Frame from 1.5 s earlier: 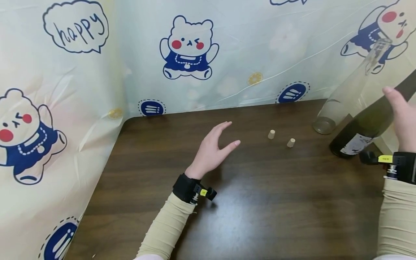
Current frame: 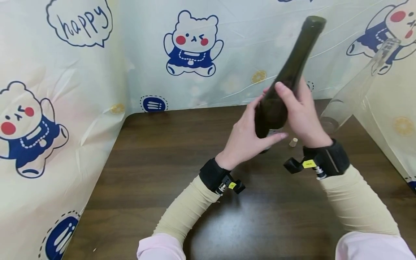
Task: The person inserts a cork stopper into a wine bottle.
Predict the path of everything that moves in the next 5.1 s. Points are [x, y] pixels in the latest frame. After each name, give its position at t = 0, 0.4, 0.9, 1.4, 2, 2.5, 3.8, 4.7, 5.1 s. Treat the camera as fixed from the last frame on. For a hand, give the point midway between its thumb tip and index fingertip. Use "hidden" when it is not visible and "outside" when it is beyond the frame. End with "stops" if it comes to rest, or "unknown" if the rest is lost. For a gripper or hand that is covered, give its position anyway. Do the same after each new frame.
dark green wine bottle: [278, 100] [241, 109] [232, 117] stops
small cork stopper: [294, 142] [294, 142] [294, 142] [294, 142] [295, 139] hidden [230, 69] stops
left hand: [269, 116] [238, 117] [229, 126] stops
right hand: [271, 79] [231, 93] [221, 108] [277, 111] [285, 140] [279, 89] [222, 67] [219, 76] [224, 111]

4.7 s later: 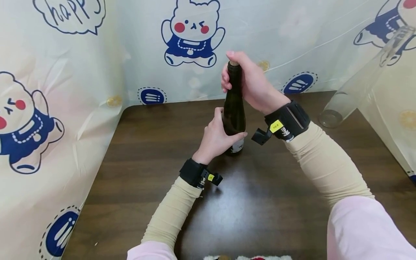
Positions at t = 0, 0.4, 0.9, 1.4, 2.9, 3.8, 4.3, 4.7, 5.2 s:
dark green wine bottle: [234, 113] [233, 110] [233, 111] [142, 96] [130, 105] stops
clear glass bottle: [358, 85] [358, 85] [358, 85] [358, 85] [262, 83] [243, 121] stops
small cork stopper: [234, 61] [235, 61] [234, 60] [109, 45] [91, 53] stops
small cork stopper: [277, 126] [277, 126] [277, 126] [277, 126] [277, 126] [277, 126] [277, 126] [276, 128] [275, 106]
left hand: [230, 122] [231, 121] [226, 123] [145, 107] [250, 109] [238, 135] stops
right hand: [222, 67] [225, 104] [230, 123] [358, 74] [249, 89] [232, 129] [266, 98] [269, 126] [269, 115]

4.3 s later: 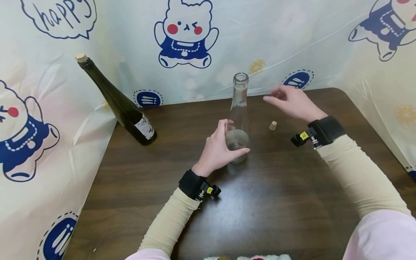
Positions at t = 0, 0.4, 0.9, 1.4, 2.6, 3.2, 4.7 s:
small cork stopper: [273, 126] [272, 128] [270, 106] [266, 61] [241, 70] stops
right hand: [262, 98] [266, 125] [266, 114] [256, 62] [231, 69] [230, 77] [231, 137]

